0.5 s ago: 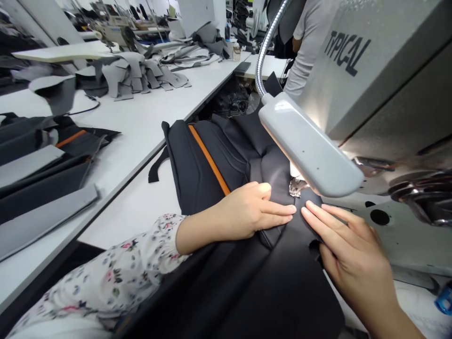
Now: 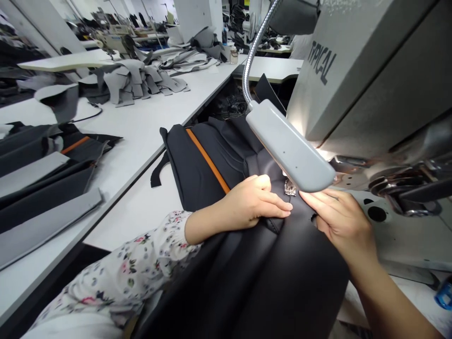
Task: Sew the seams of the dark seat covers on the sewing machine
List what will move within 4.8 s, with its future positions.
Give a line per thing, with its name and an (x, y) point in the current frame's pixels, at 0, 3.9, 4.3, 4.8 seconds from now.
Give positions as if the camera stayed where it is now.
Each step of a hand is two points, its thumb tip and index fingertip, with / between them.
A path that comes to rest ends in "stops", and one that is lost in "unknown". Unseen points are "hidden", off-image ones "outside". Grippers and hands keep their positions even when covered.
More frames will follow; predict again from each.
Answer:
dark seat cover with orange stripe: (244, 207) (233, 196) (258, 204) (249, 203)
left hand: (266, 204)/(288, 217) (295, 251)/(307, 247) (264, 278)/(266, 274) (284, 255)/(276, 253)
right hand: (322, 205)/(300, 190) (329, 296)/(313, 266) outside (327, 251)/(305, 252)

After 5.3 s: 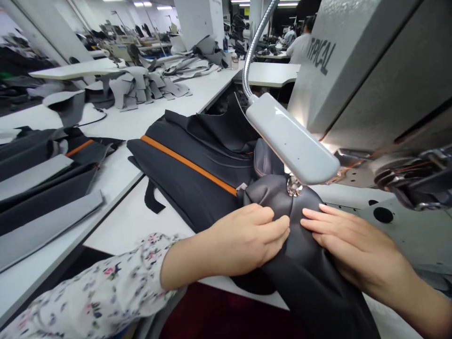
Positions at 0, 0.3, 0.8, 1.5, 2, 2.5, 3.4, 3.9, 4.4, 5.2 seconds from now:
dark seat cover with orange stripe: (244, 198) (243, 194) (243, 193) (230, 190) (226, 189) (224, 181) (235, 190) (232, 199) (224, 204) (234, 242)
left hand: (280, 242)/(285, 234) (282, 226)/(287, 223) (281, 204)/(291, 209) (285, 233)/(284, 217) (282, 228)/(277, 227) (286, 224)/(282, 218) (302, 209)/(291, 216) (296, 218)/(288, 213) (291, 221)/(286, 211) (282, 216)/(291, 218)
right hand: (327, 247)/(310, 244) (326, 228)/(313, 229) (332, 207)/(312, 205) (307, 252)/(291, 241) (313, 252)/(293, 236) (318, 243)/(298, 226) (263, 282)/(249, 270) (288, 318)/(282, 324) (251, 310)/(261, 288) (315, 231)/(293, 211)

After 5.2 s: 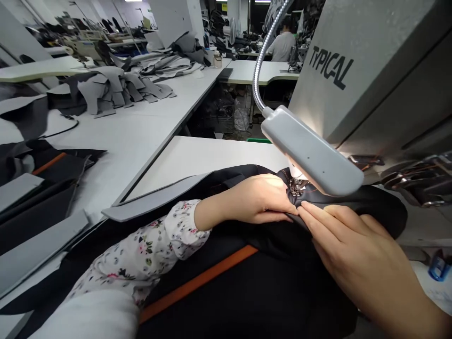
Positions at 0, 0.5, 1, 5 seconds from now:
dark seat cover with orange stripe: (247, 250) (249, 253) (251, 256) (260, 244)
left hand: (292, 218)/(299, 218) (294, 217)/(302, 215) (299, 217)/(301, 213) (315, 234)/(311, 215)
right hand: (324, 229)/(300, 211) (326, 216)/(304, 203) (325, 210)/(304, 196) unknown

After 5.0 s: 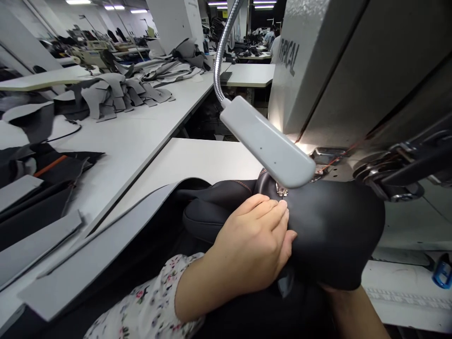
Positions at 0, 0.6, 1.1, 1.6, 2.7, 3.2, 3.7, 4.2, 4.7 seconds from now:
dark seat cover with orange stripe: (240, 245) (231, 243) (231, 243) (225, 247) (228, 242) (228, 243) (221, 252) (231, 232) (235, 225)
left hand: (296, 234)/(295, 215) (287, 233)/(292, 211) (290, 234)/(290, 213) (281, 226)/(289, 212) (291, 216)/(299, 207) (281, 226)/(293, 223) (281, 227)/(294, 214) unknown

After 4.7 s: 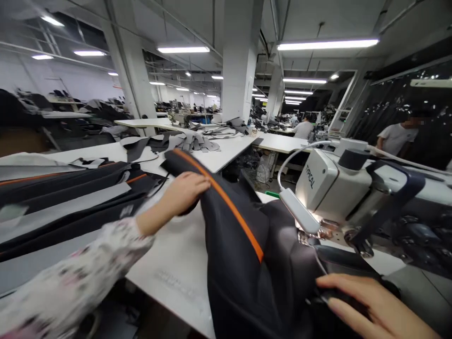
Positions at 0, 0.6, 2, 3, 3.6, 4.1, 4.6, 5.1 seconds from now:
dark seat cover with orange stripe: (265, 259) (286, 260) (295, 268) (298, 267) (301, 269) (301, 272) (296, 269) (294, 278)
left hand: (205, 188)/(212, 191) (285, 222)/(289, 228) (288, 268)/(293, 274) (293, 265)/(299, 268) (295, 263)/(299, 273) (317, 272)/(332, 262) (355, 297)/(327, 274) (344, 285)/(336, 262)

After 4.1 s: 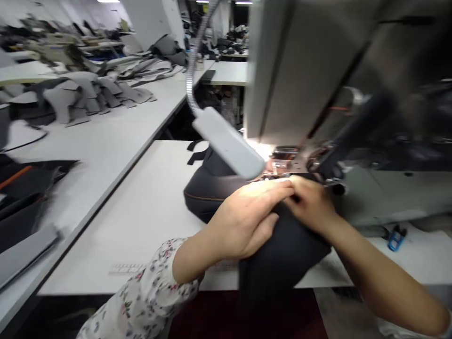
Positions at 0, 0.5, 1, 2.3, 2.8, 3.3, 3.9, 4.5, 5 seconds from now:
dark seat cover with orange stripe: (261, 217) (257, 213) (258, 221) (265, 218) (256, 214) (257, 218) (259, 222) (266, 227) (265, 223)
blue thread snips: (395, 238) (397, 236) hidden (310, 201) (365, 218) (408, 231) (408, 231) hidden hidden
left hand: (275, 216)/(291, 198) (313, 214)/(289, 203) (304, 208)/(297, 189) (301, 214)/(307, 193) (290, 248)/(306, 239) unknown
right hand: (279, 194)/(275, 193) (383, 238)/(386, 238) unknown

